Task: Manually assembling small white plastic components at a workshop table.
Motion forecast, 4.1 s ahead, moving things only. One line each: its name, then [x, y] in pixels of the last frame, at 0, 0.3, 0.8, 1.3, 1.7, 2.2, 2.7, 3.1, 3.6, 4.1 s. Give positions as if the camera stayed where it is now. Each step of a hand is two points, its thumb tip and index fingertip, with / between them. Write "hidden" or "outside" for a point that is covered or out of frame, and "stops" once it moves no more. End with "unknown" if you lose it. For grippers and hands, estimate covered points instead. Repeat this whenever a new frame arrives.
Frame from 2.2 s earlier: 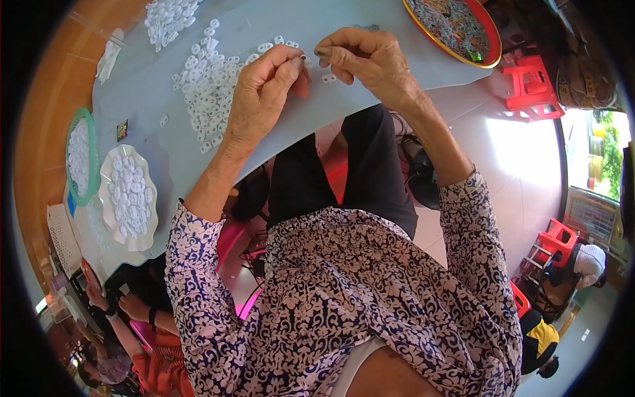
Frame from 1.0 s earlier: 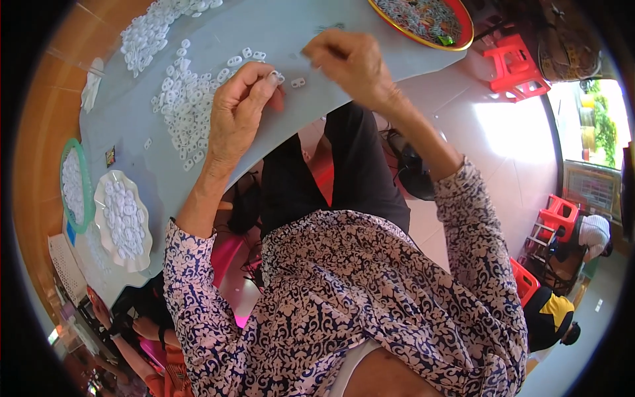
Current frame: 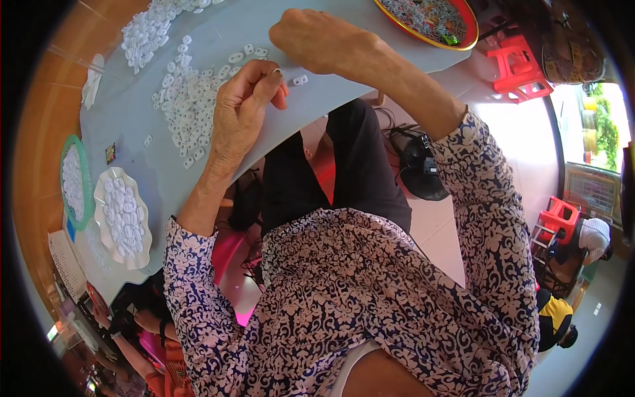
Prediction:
white two-hole plastic piece: [278, 71] [277, 71] [280, 70] [276, 65] [278, 65] [280, 69] [278, 62] [283, 64] [275, 56] [270, 54]
small metal spring pin: hidden hidden [292, 55] [279, 59] [279, 60] [278, 62] hidden hidden hidden hidden
left hand: [277, 74]/[283, 83] [275, 72]/[283, 81] [274, 70]/[284, 77] [270, 66]/[282, 73] [272, 64]/[282, 73] [275, 67]/[285, 76] [272, 62]/[283, 70] [280, 68]/[287, 71] [265, 58]/[283, 63] [263, 61]/[271, 63]
right hand: [304, 49]/[295, 47] [301, 47]/[300, 40] [298, 51]/[289, 42] [284, 53]/[280, 40] [285, 56]/[281, 42] [281, 58]/[283, 60] [284, 47]/[282, 53] [282, 52]/[285, 56] [282, 54]/[281, 55] [276, 56]/[277, 53]

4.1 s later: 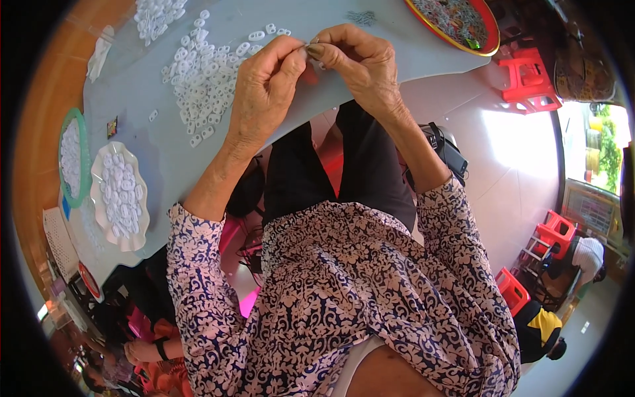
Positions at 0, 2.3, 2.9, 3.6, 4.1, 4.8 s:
right hand: [314, 49]/[314, 46] [322, 40]/[318, 35] [325, 40]/[320, 39] [327, 44]/[321, 43] [330, 46]/[326, 44] [340, 52]/[335, 50]

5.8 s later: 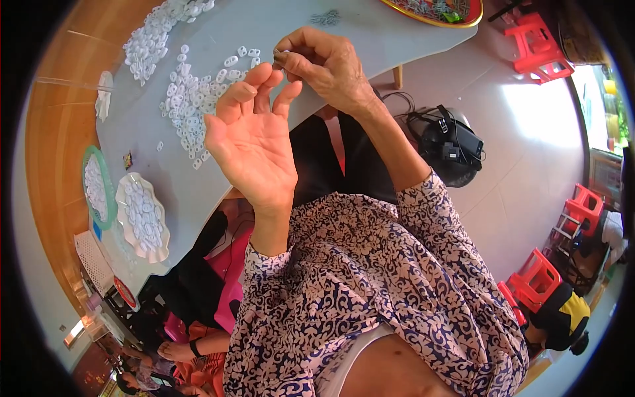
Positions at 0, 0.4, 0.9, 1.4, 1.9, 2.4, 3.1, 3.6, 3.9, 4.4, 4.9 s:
white two-hole plastic piece: [282, 55] [281, 51] [283, 51] [279, 47] [273, 51] [267, 49] [267, 51] [264, 51] [261, 53] [261, 53] [263, 48]
white oval plastic cap: hidden hidden hidden hidden [221, 58] [248, 46] [258, 46] [259, 43] [259, 44] [259, 43] [260, 38]
left hand: [198, 120]/[249, 85] [310, 132]/[328, 109] [387, 177]/[391, 164] [208, 105]/[208, 100] [219, 60]/[217, 54] [238, 43]/[250, 45] [253, 44]/[255, 48] [252, 41]/[259, 48] [248, 41]/[256, 52] [250, 46]/[253, 55] [251, 40]/[257, 51]
right hand: [279, 56]/[279, 57] [283, 52]/[281, 53] [277, 54]/[278, 53] [279, 46]/[276, 48] [274, 53]/[272, 53] [270, 51]/[268, 55] [268, 52]/[270, 58] [269, 45]/[269, 53] [266, 50]/[268, 57] [267, 47]/[267, 54] [270, 40]/[268, 51]

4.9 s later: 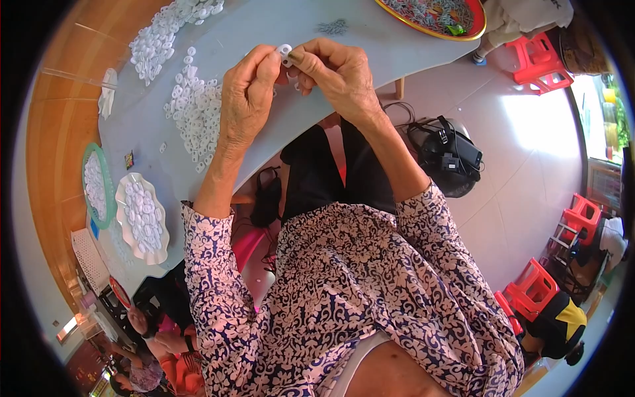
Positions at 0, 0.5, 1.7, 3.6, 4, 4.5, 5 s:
white two-hole plastic piece: [287, 61] [288, 59] [298, 75] [302, 71] hidden hidden hidden
white oval plastic cap: [285, 51] [286, 51] [297, 72] [301, 68] hidden hidden hidden
left hand: [277, 51]/[281, 62] [280, 53]/[279, 64] [285, 67]/[284, 80] [299, 78]/[295, 86] [307, 93]/[305, 102] [319, 103]/[313, 107] [321, 108]/[318, 108]
right hand: [294, 53]/[291, 63] [293, 55]/[293, 63] [294, 88]/[299, 68] [309, 71]/[304, 65] outside [275, 16]/[276, 15] [268, 55]/[269, 53]

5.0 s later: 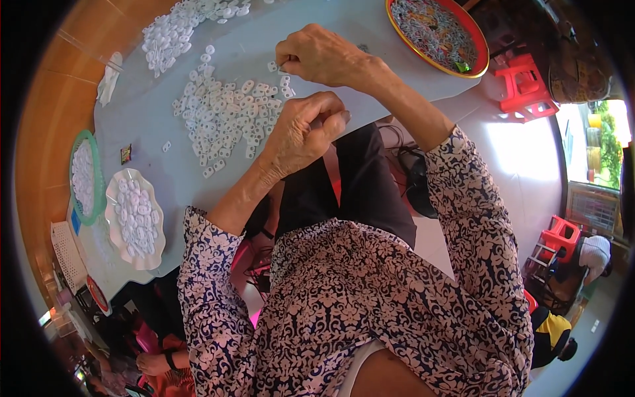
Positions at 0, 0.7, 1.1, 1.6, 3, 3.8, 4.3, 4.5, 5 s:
white two-hole plastic piece: [283, 69] [310, 68] [315, 73] [319, 84] [318, 86] [317, 79] [320, 78] stops
left hand: [344, 119]/[338, 120] [308, 71]/[310, 83] [307, 72]/[312, 82] [314, 81]/[319, 90] [311, 86]/[319, 92] [310, 78]/[317, 86] [312, 77]/[318, 87] [312, 77]/[317, 88] [318, 80]/[314, 92]
right hand: [289, 64]/[289, 62] [310, 58]/[311, 62] [318, 62]/[315, 66] [362, 31]/[358, 31] [341, 40]/[339, 39] [329, 68]/[320, 67] [328, 66]/[321, 55] [326, 68]/[320, 53] [326, 72]/[322, 54]

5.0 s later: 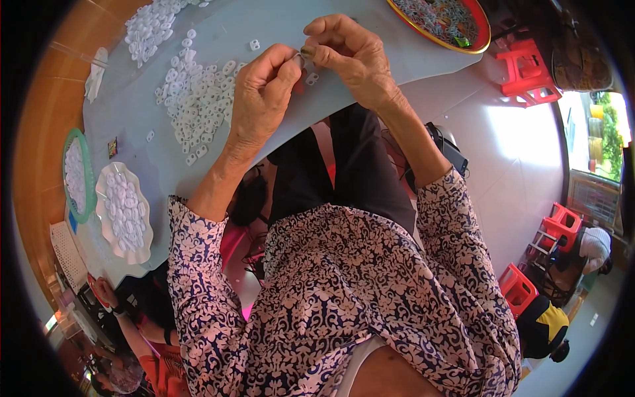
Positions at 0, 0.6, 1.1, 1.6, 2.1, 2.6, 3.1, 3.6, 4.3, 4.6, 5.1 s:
white two-hole plastic piece: [302, 60] [301, 55] [300, 53] [300, 48] [315, 38] [314, 46] [312, 44] [308, 48] [293, 44] [294, 43] [299, 39]
white oval plastic cap: hidden hidden hidden hidden hidden hidden hidden [268, 47] [289, 38] [293, 36] [295, 37]
left hand: [299, 59]/[298, 72] [300, 57]/[300, 64] [295, 57]/[297, 63] [295, 49]/[305, 55] [218, 22]/[226, 23] [225, 56]/[225, 55] [232, 56]/[237, 47] [266, 48]/[264, 44] [281, 34]/[288, 33] [285, 32]/[290, 30] [280, 20]/[288, 22]
right hand: [309, 49]/[305, 32] [306, 44]/[306, 52] [308, 43]/[304, 49] [304, 36]/[306, 49] [319, 36]/[314, 42] [317, 50]/[313, 49] [313, 47]/[311, 49] [310, 52]/[308, 49] [309, 56]/[303, 35] [307, 55]/[304, 33] [307, 48]/[306, 32]

